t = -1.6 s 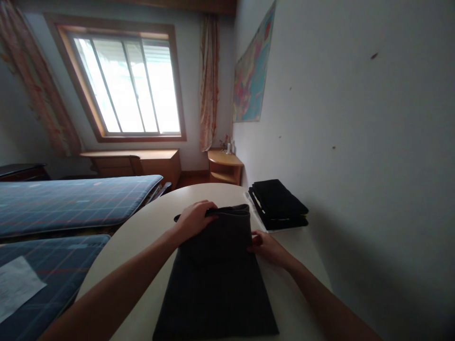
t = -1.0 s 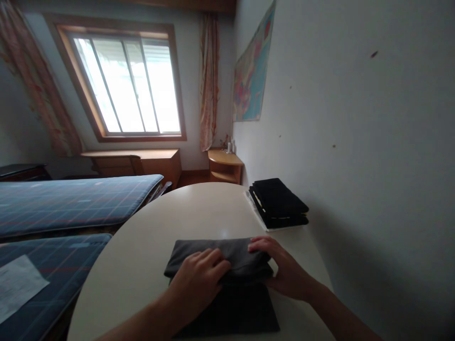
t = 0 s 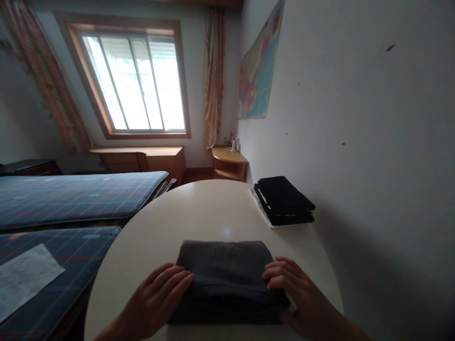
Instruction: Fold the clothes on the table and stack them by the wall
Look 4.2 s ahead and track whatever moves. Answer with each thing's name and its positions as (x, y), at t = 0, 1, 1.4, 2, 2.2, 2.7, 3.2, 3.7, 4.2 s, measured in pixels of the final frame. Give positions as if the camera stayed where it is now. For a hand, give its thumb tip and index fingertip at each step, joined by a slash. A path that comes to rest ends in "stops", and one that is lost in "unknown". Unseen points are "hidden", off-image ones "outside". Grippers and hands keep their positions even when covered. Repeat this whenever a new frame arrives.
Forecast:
dark gray garment: (227, 281) (222, 285) (225, 286) (241, 273) (253, 246) (274, 182) (294, 194) (288, 195) (290, 194)
left hand: (177, 288)/(195, 279) (212, 270)/(209, 245) (202, 258)/(202, 241) (209, 230)/(211, 219) (207, 218)/(207, 214) (209, 225)/(208, 220) (210, 226)/(208, 221) (210, 227)/(209, 221) (217, 236)/(216, 221)
right hand: (281, 302)/(269, 291) (220, 292)/(222, 252) (213, 250)/(218, 240) (234, 245)/(233, 239) (245, 219)/(244, 213) (271, 161)/(275, 159) (292, 178)/(301, 180) (270, 186)/(279, 182) (229, 221)/(232, 210)

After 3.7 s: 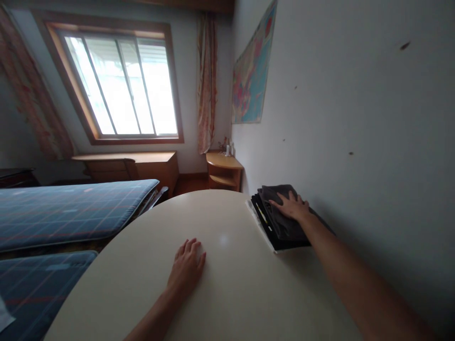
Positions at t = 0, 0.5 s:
left hand: (202, 253)/(201, 245) (210, 266)/(209, 245)
right hand: (270, 200)/(279, 193) (224, 247)/(228, 231)

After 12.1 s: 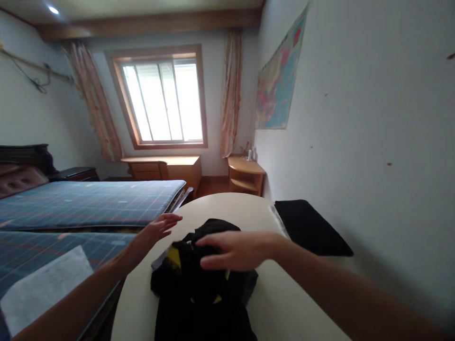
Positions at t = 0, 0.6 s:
black shirt with yellow and white print: (204, 284) (201, 268)
left hand: (169, 224)/(181, 218) (169, 244)/(173, 228)
right hand: (201, 261)/(192, 240) (292, 226)/(298, 220)

